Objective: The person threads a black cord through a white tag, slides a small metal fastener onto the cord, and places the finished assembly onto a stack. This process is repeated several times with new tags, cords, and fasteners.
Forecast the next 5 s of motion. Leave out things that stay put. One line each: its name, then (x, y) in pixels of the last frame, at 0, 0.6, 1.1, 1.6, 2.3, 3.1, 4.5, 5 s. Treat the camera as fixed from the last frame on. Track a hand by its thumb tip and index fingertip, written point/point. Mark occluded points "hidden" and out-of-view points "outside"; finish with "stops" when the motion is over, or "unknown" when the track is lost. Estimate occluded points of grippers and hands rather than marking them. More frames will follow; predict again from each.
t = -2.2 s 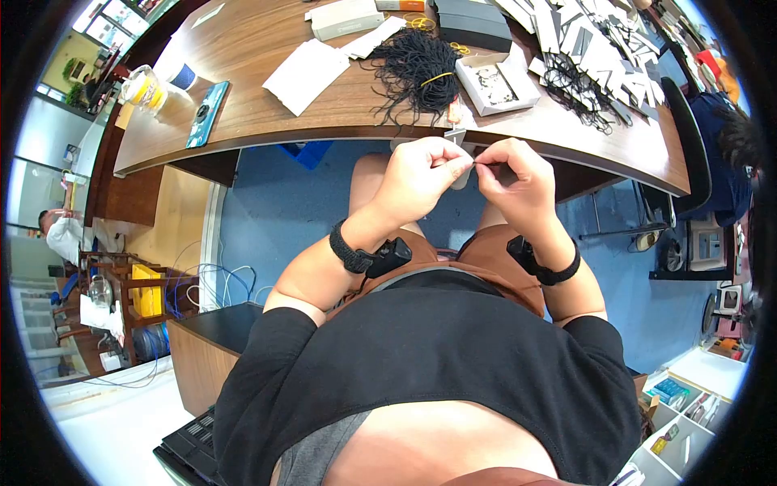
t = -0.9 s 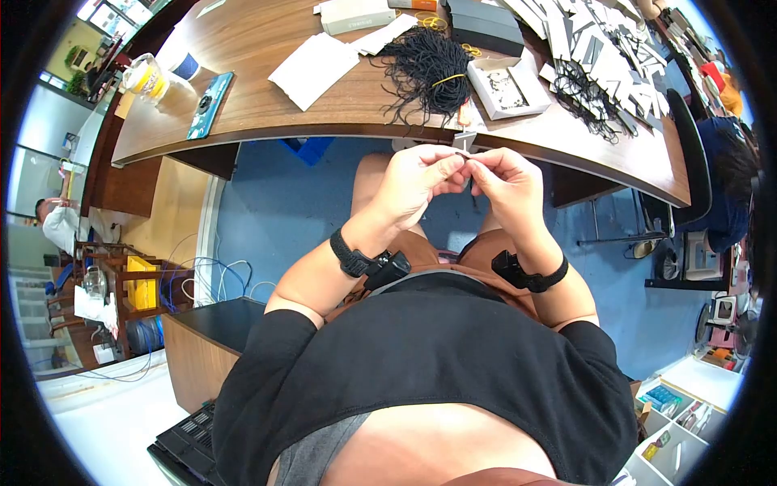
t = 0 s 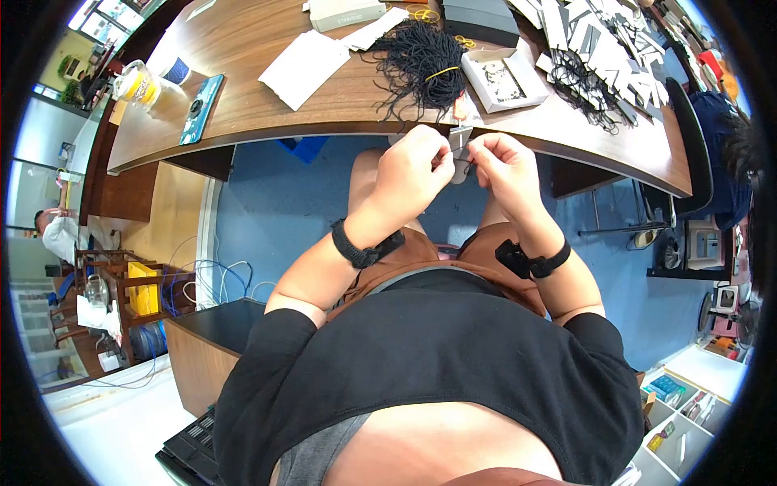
white paper tag: (459, 140) (459, 140) (454, 144) (454, 149) (454, 167) (438, 183) (452, 185) (536, 85)
thin black cord: (459, 151) (461, 151) (457, 154) (454, 153) (456, 165) (440, 167) (487, 184) (572, 99)
left hand: (450, 158)/(445, 153) (456, 159)/(457, 157) (457, 161)/(457, 158) (456, 162)/(457, 159) (447, 174)/(449, 170) (429, 160)/(432, 168) (454, 196)/(468, 161) (372, 99)/(357, 89)
right hand: (473, 148)/(470, 151) (479, 143)/(477, 129) (468, 150)/(465, 136) (464, 155)/(467, 147) (466, 156)/(465, 157) (452, 190)/(440, 153) (538, 144)/(522, 146) (567, 101)/(560, 102)

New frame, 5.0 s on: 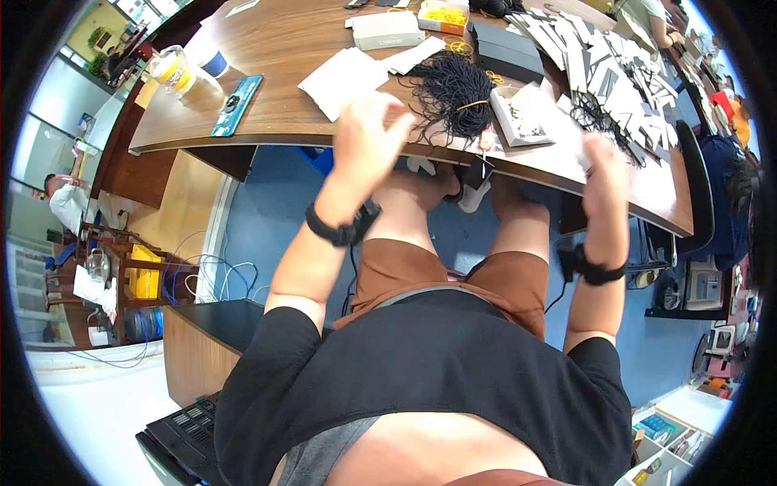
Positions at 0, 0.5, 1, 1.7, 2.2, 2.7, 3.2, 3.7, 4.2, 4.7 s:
white paper tag: hidden (367, 72) (483, 199) (477, 175) (473, 175) (482, 169) stops
thin black cord: hidden hidden hidden hidden hidden hidden (490, 137) (498, 116) (568, 130) (495, 189)
left hand: (411, 121)/(398, 110) (347, 82)/(336, 80) (471, 200)/(469, 201) (465, 177)/(455, 183) (468, 182)/(461, 193) (462, 164)/(473, 187) (469, 148)/(465, 112) (467, 138)/(478, 106) (461, 116)/(467, 74) (489, 165)/(509, 189)
right hand: (582, 140)/(575, 141) (565, 158)/(564, 138) (483, 191)/(480, 196) (467, 113)/(478, 115) (461, 126)/(474, 126) (484, 139)/(490, 143) (493, 142)/(495, 141) (515, 118)/(513, 114) (593, 100)/(583, 95) (502, 210)/(503, 202)

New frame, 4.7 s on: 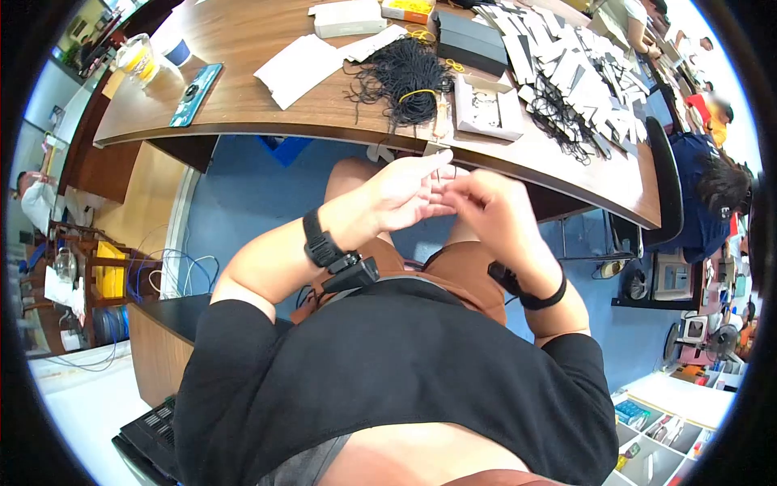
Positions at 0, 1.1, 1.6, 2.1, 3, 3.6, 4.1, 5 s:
thin black cord: (447, 176) (457, 169) (458, 169) (457, 151) (435, 130) (443, 140) (449, 146) (446, 154)
small metal fastener: hidden hidden hidden hidden (498, 78) (463, 142) (458, 146) (448, 154)
left hand: (441, 151)/(462, 177) (447, 184)/(454, 186) (451, 173)/(468, 160) (451, 160)/(460, 159) (429, 138)/(430, 138) (438, 147)/(441, 146) (440, 149)/(445, 147) (437, 164)/(439, 166)
right hand: (453, 197)/(454, 189) (470, 157)/(441, 149) (463, 166)/(452, 153) (461, 157)/(447, 149) (495, 88)/(499, 86) (478, 142)/(482, 134) (466, 145)/(471, 143) (455, 153)/(448, 148)

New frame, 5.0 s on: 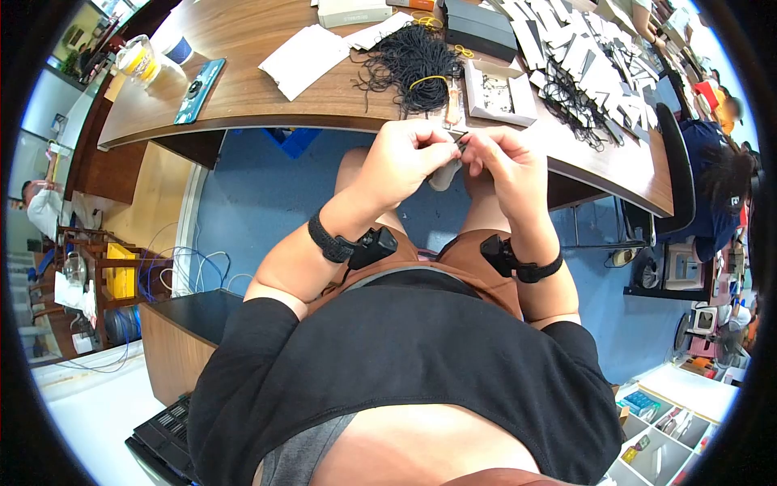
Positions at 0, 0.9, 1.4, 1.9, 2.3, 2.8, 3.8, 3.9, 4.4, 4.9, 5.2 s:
thin black cord: (461, 141) (465, 155) (459, 149) (459, 155) (449, 160) (465, 163) (462, 150) (462, 152) (475, 160) (471, 154) (466, 155)
small metal fastener: (464, 141) (467, 153) hidden hidden hidden hidden hidden hidden (484, 160) (482, 153) hidden
left hand: (453, 151)/(455, 153) (452, 157)/(455, 164) (439, 130)/(446, 145) (456, 166)/(457, 164) (454, 169)/(453, 162) (457, 168)/(458, 164) (455, 148)/(458, 151) (454, 150)/(460, 154) (466, 162)/(470, 160) (463, 157)/(462, 159) (464, 159)/(463, 164)
right hand: (471, 139)/(464, 134) (473, 159)/(474, 146) (473, 178)/(471, 166) (465, 162)/(465, 152) (467, 165)/(470, 163) (475, 163)/(471, 176) (466, 164)/(471, 152) (467, 165)/(473, 151) (488, 162)/(491, 158) (496, 152)/(487, 146) (464, 168)/(466, 153)

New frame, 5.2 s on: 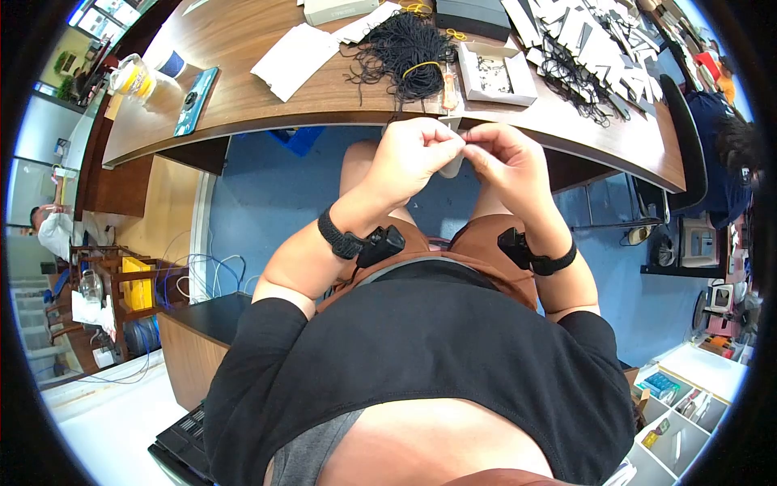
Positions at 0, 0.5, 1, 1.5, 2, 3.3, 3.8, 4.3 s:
white paper tag: (450, 124) (450, 124) (450, 124) (450, 124) (450, 124) (444, 154) (445, 153) (428, 169)
thin black cord: (464, 140) (478, 159) (457, 145) (459, 132) (454, 135) (444, 153) (445, 153) (436, 157)
left hand: (461, 145)/(462, 149) (472, 160)/(470, 160) (449, 147)/(448, 155) (441, 131)/(455, 136) (435, 140)/(437, 139) (440, 164)/(443, 167) (423, 164)/(424, 169) (435, 151)/(445, 160)
right hand: (463, 154)/(463, 138) (486, 161)/(485, 159) (479, 159)/(481, 129) (472, 146)/(469, 134) (470, 135)/(465, 140) (454, 147)/(454, 147) (487, 130)/(480, 133) (437, 168)/(438, 142)

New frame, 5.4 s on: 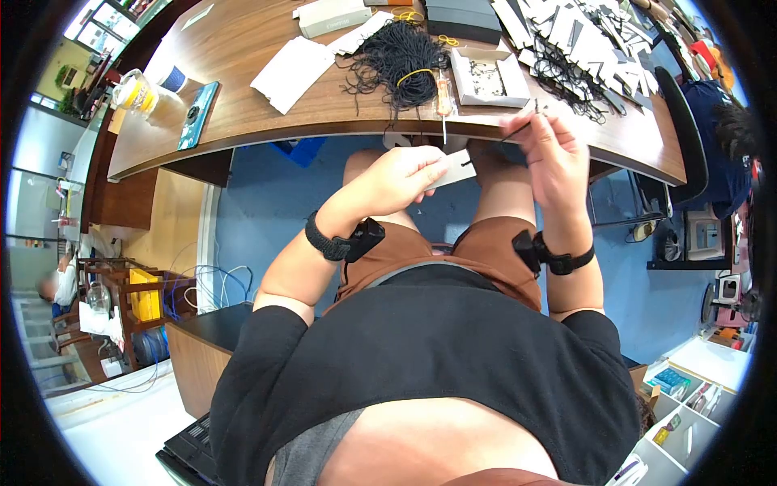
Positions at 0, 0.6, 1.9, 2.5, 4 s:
white paper tag: (449, 170) (528, 54) hidden hidden hidden
thin black cord: (505, 137) (572, 91) hidden hidden hidden
small stack of white tags: (361, 33) (361, 33) (367, 25) (308, 73) (303, 80)
left hand: (445, 169)/(444, 181) (393, 117)/(390, 87) (359, 40)/(339, 36) (302, 94)/(289, 93) (437, 164)/(434, 159)
right hand: (539, 114)/(523, 123) (577, 69)/(568, 72) (550, 93)/(547, 78) (546, 91)/(542, 81) (443, 175)/(439, 176)

